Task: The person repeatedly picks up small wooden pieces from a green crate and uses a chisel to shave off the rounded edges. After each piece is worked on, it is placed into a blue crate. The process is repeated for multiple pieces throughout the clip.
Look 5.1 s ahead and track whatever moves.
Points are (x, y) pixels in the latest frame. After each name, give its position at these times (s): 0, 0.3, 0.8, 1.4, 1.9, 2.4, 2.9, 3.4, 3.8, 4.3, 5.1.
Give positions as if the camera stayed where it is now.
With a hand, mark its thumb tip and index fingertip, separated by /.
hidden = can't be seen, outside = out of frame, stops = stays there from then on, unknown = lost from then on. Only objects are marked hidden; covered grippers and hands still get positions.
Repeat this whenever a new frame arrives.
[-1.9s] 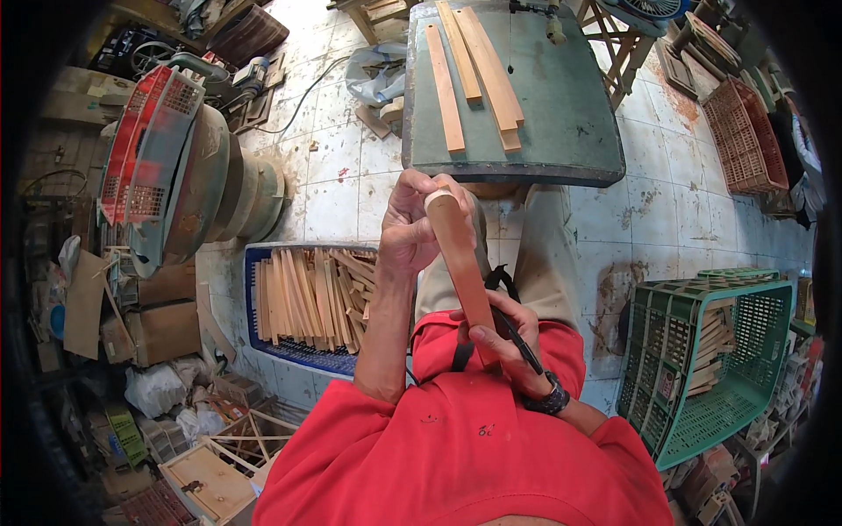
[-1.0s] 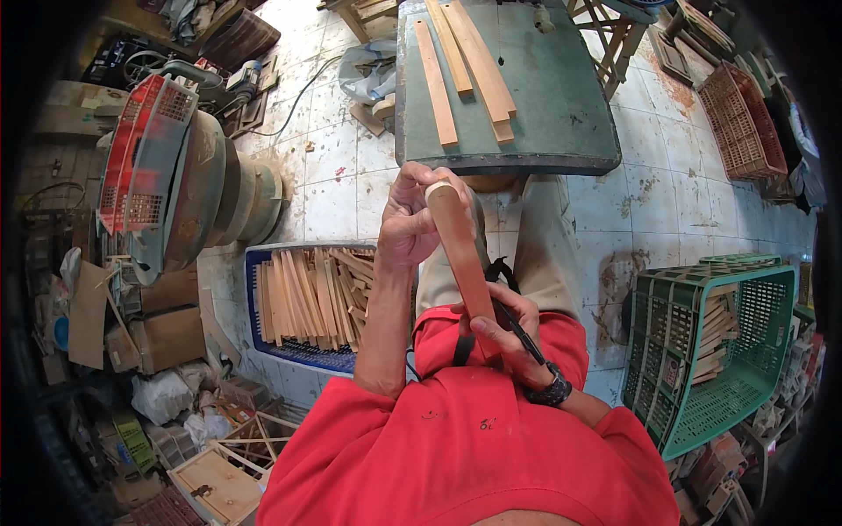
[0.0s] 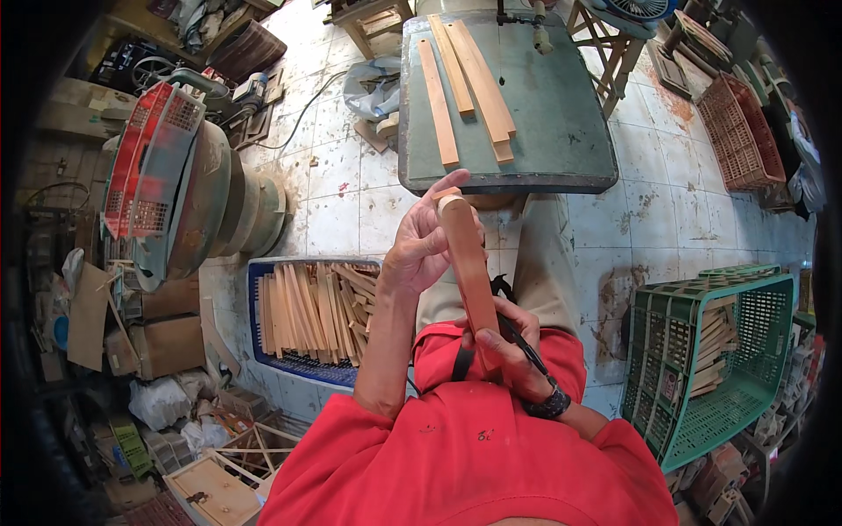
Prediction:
black pen: (528, 350) (527, 349) (527, 347) (527, 354) (585, 229) (586, 214) (564, 150) (497, 126) (488, 106) (573, 287) (560, 300)
round-ended wooden template stick: (472, 280) (472, 280) (473, 276) (476, 281) (476, 286) (480, 289) (500, 286) (496, 292) (496, 293) (486, 282) (536, 246)
square-ended wooden slat: hidden hidden hidden (467, 276) (468, 278) (473, 282) (484, 284) (483, 291) (483, 292) (476, 282) (508, 257)
left hand: (440, 236)/(462, 172) (441, 234)/(459, 172) (438, 230)/(461, 176) (479, 250)/(468, 225) (479, 253)/(468, 224) (486, 255)/(475, 223) (509, 240)/(493, 220) (510, 244)/(494, 224) (508, 246)/(494, 227) (488, 233)/(479, 215) (505, 164)/(512, 163)

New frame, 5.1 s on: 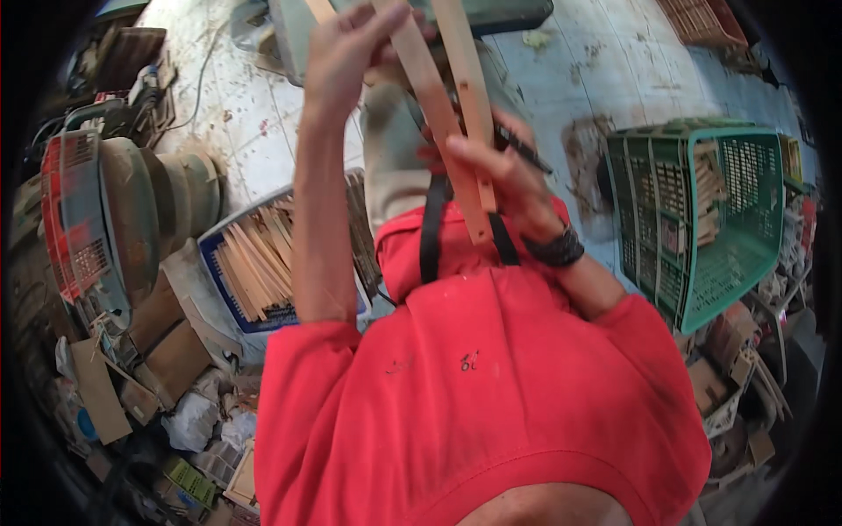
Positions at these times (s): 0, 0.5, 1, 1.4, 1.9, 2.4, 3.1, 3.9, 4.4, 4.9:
black pen: (521, 147) (627, 134) (631, 155) (634, 170) (503, 189) (481, 175) (471, 195) (478, 190) (477, 194) (479, 204)
round-ended wooden template stick: (470, 89) (608, 77) (748, 247) (650, 100) (439, 127) (422, 107) (420, 118) (404, 127) stops
square-ended wooden slat: (438, 112) (576, 64) hidden hidden hidden hidden hidden hidden hidden hidden
square-ended wooden slat: outside outside outside outside (357, 81) (393, 115) (394, 127) (383, 143) stops
left hand: (399, 7)/(411, 9) outside outside (362, 33)/(349, 10) (319, 49)/(280, 13) (391, 63)/(349, 10) (401, 83)/(363, 21) (358, 82)/(336, 34) stops
right hand: (456, 140)/(447, 115) (588, 100)/(564, 77) (735, 233)/(736, 237) (626, 122)/(630, 101) (442, 180)/(436, 145) (423, 164)/(420, 136) (420, 173)/(414, 147) (441, 205)/(416, 185) (441, 206)/(415, 185) (441, 204)/(411, 178)

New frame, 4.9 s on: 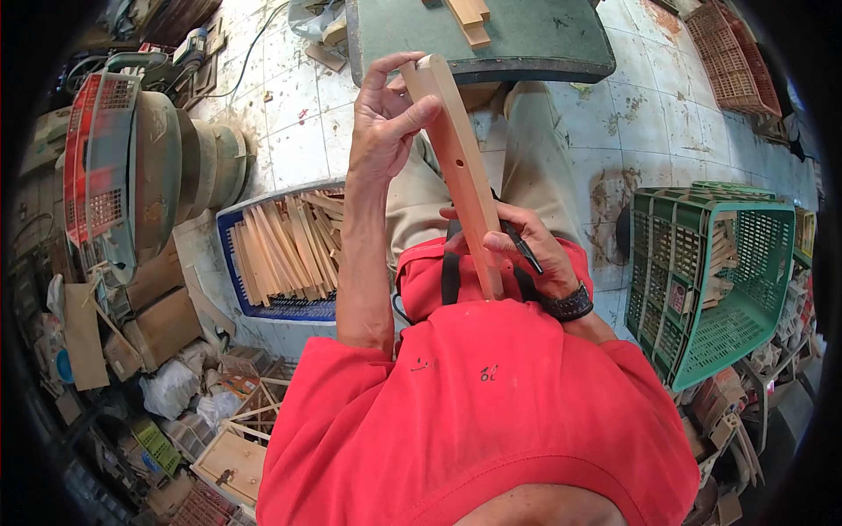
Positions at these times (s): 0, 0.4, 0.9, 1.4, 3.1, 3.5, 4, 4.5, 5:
black pen: (520, 245) (519, 245) (519, 246) (520, 251) (635, 111) (608, 73) (638, 51) outside outside
round-ended wooden template stick: (466, 158) (465, 158) (467, 166) (468, 168) (466, 184) (466, 185) (481, 183) (488, 189) (487, 188)
square-ended wooden slat: (453, 178) (452, 178) (452, 180) (451, 177) (455, 180) (456, 181) (463, 183) (470, 190) (470, 189)
left hand: (432, 104)/(414, 55) (433, 106)/(416, 57) (433, 112)/(418, 57) (427, 109)/(419, 59) (477, 142)/(456, 106) (476, 139)/(458, 98) (497, 130)/(471, 101) (503, 123)/(482, 102) (504, 123)/(478, 104)
right hand: (487, 239)/(458, 206) (489, 238)/(459, 208) (490, 246)/(463, 218) (491, 254)/(461, 221) (550, 92)/(534, 51) (496, 77)/(479, 56) (523, 46)/(513, 36) (437, 62)/(448, 46) (420, 49)/(478, 42)

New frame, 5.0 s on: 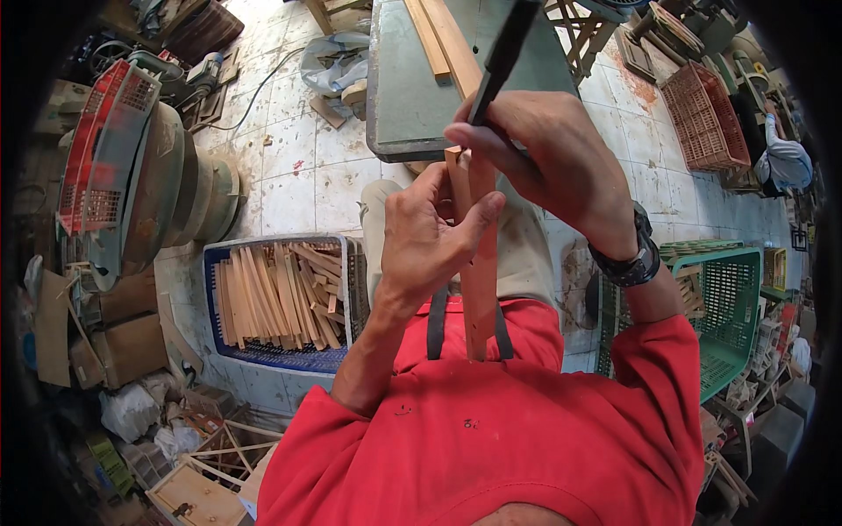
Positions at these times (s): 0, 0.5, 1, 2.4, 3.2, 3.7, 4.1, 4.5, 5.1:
black pen: (497, 68) (521, 252) (482, 255) (512, 309) (518, 295) (509, 278) (509, 281) (509, 282) (516, 287)
round-ended wooden template stick: (480, 250) (411, 211) (416, 177) (468, 216) (469, 226) (477, 227) (476, 228) (477, 228) (480, 235)
square-ended wooden slat: (466, 250) (406, 218) (412, 183) (454, 227) (458, 244) (466, 247) stops
left hand: (499, 197)/(477, 180) (363, 131)/(370, 127) (393, 119)/(387, 111) (437, 148)/(425, 107) (455, 161)/(444, 128) (471, 160)/(460, 128) stops
right hand: (455, 138)/(491, 135) (483, 224)/(461, 224) (445, 239)/(461, 195) (472, 276)/(472, 249) (485, 266)/(455, 259) (497, 259)/(455, 265) (496, 261)/(453, 265) (497, 259)/(453, 266) (500, 266)/(458, 274)

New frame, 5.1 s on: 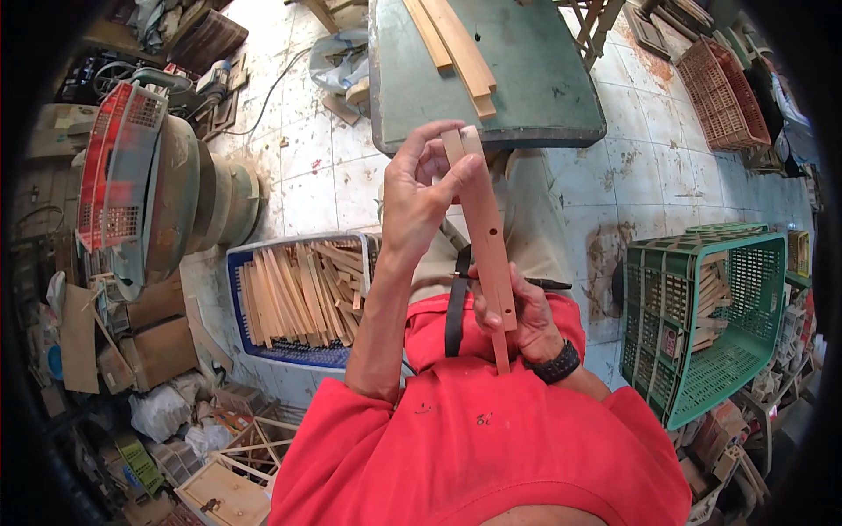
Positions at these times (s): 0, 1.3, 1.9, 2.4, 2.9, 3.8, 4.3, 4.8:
black pen: (533, 283) (538, 289) (537, 289) (540, 289) (525, 314) (526, 312) (588, 242) (610, 175)
round-ended wooden template stick: (492, 231) (490, 235) (490, 238) (489, 233) (470, 241) (481, 234) (488, 240) (497, 247)
square-ended wooden slat: (480, 250) (477, 251) (477, 254) (476, 248) (462, 242) (474, 233) (481, 238) (489, 244)
left hand: (476, 157)/(460, 121) (474, 161)/(456, 124) (472, 164)/(457, 130) (471, 153)/(453, 113) (417, 187)/(442, 105) (480, 189)/(458, 154) (490, 199)/(470, 158) (503, 201)/(486, 163)
right hand: (517, 262)/(474, 270) (515, 269)/(475, 273) (517, 270)/(471, 271) (518, 268)/(478, 272) (488, 284)/(478, 259) (493, 279)/(482, 257) (576, 212)/(562, 172) (524, 157)/(515, 144)

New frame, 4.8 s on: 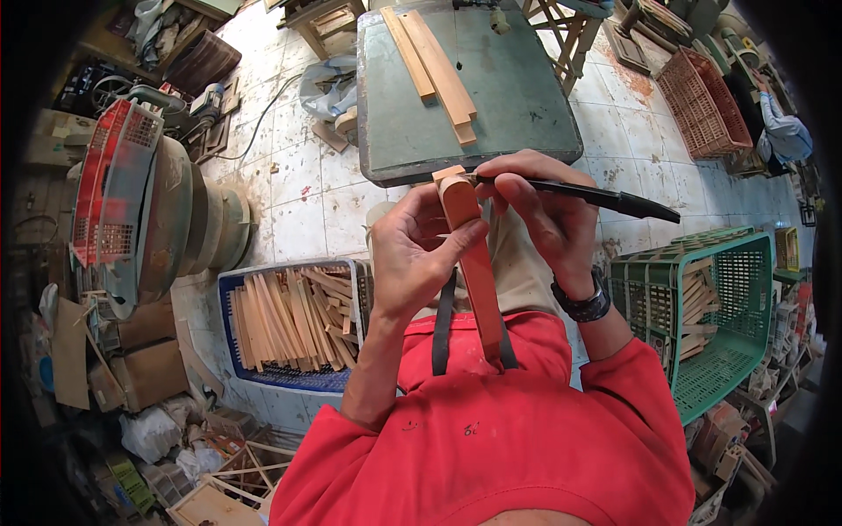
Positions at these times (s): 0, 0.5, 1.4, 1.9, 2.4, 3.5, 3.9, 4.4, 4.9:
black pen: (576, 193) (581, 190) (495, 111) (597, 204) (506, 311) (689, 338) (687, 336) (672, 331) (672, 333)
round-ended wooden template stick: (476, 267) (478, 269) (490, 272) (480, 260) (491, 262) (698, 311) (697, 306) (684, 295) (684, 297)
square-ended wooden slat: (468, 264) (470, 267) (476, 273) (472, 261) (458, 248) (696, 288) (694, 284) (679, 271) (680, 272)
left hand: (480, 224)/(464, 189) (485, 227)/(466, 189) (502, 208)/(481, 191) (482, 206)/(470, 182) (451, 186)/(460, 174) (427, 64)/(400, 65) (414, 74)/(400, 69) (418, 77)/(411, 82) (417, 76)/(404, 71)
right hand: (495, 182)/(487, 170) (503, 180)/(496, 174) (446, 173)/(491, 166) (543, 153)/(530, 157) (477, 286)/(490, 267) (691, 308)/(693, 302) (688, 302)/(692, 296) (671, 295)/(679, 287) (672, 296)/(678, 288)

